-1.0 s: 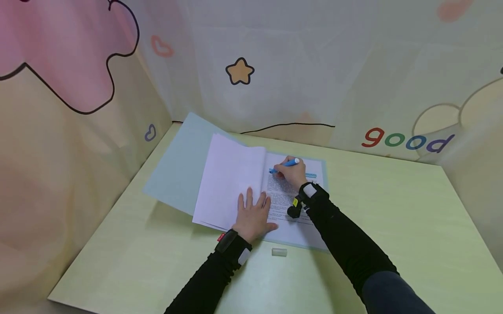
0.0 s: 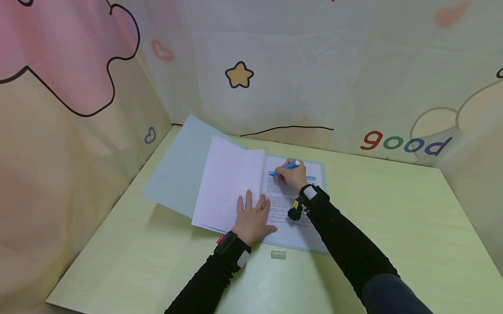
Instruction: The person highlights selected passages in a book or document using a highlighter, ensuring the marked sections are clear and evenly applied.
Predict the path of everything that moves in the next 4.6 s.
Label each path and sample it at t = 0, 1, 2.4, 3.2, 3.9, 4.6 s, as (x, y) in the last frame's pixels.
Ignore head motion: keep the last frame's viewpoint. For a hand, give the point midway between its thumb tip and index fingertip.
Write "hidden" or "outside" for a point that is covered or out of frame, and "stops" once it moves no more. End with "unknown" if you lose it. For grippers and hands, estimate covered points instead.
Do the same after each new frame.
blue highlighter: (286, 168) (290, 169) (296, 168) (298, 169) stops
right hand: (281, 170) (285, 170) (289, 171) (292, 171) stops

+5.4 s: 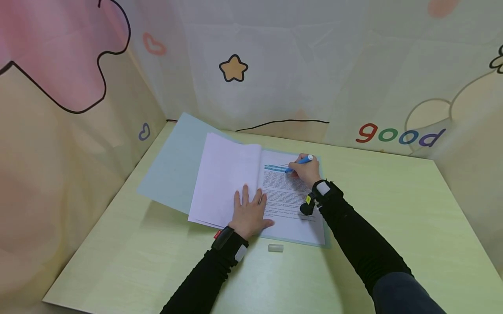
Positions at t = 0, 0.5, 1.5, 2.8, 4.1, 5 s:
blue highlighter: (300, 163) (303, 163) (306, 163) (311, 163) (320, 162) (340, 163)
right hand: (293, 166) (296, 166) (298, 166) (302, 166) (309, 163) (329, 159)

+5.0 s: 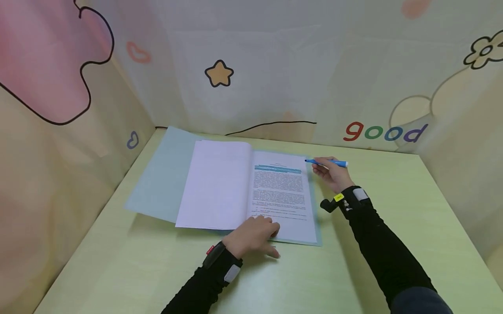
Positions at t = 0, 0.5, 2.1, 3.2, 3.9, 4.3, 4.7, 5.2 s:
blue highlighter: (328, 162) (333, 164) hidden (315, 174) (305, 181) (302, 183) stops
clear highlighter cap: (271, 249) (271, 248) (265, 195) (267, 195) (270, 195) (272, 195) (273, 195) (277, 193)
left hand: (276, 241) (271, 242) (270, 193) (272, 192) (276, 193) (277, 193) (279, 194) (282, 194)

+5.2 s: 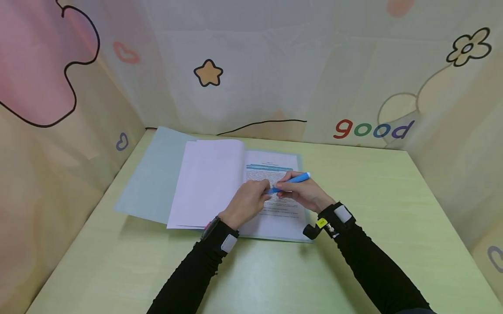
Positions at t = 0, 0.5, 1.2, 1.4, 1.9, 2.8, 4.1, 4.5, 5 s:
blue highlighter: (289, 183) (290, 183) (281, 198) (307, 177) (332, 174) (330, 182) stops
clear highlighter cap: (268, 192) (269, 191) (268, 197) (297, 171) (327, 167) stops
white printed pages: (208, 182) (208, 182) (208, 182) (208, 182) (208, 182) (208, 182) (214, 175) (221, 170) (234, 167)
left hand: (273, 193) (272, 193) (270, 195) (262, 190) (258, 192) (243, 186) (224, 172) (213, 169) (201, 173)

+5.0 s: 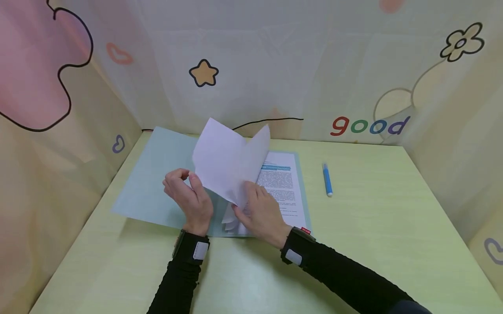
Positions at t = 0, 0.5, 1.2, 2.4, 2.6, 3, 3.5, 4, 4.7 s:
light blue folder: (217, 186) (217, 186) (217, 186) (219, 188) (220, 186) (224, 184) (234, 183) (252, 183) (267, 189)
white printed pages: (231, 167) (261, 183) (267, 193) (267, 193) (267, 193) (267, 193) (267, 193) (267, 193) hidden
left hand: (199, 173) (203, 172) (202, 173) (148, 177) (148, 172) (155, 156) (198, 154) (235, 168) (258, 196)
right hand: (244, 192) (263, 203) (302, 186) (299, 188) (299, 188) (298, 187) (299, 185) (302, 183) (310, 170)

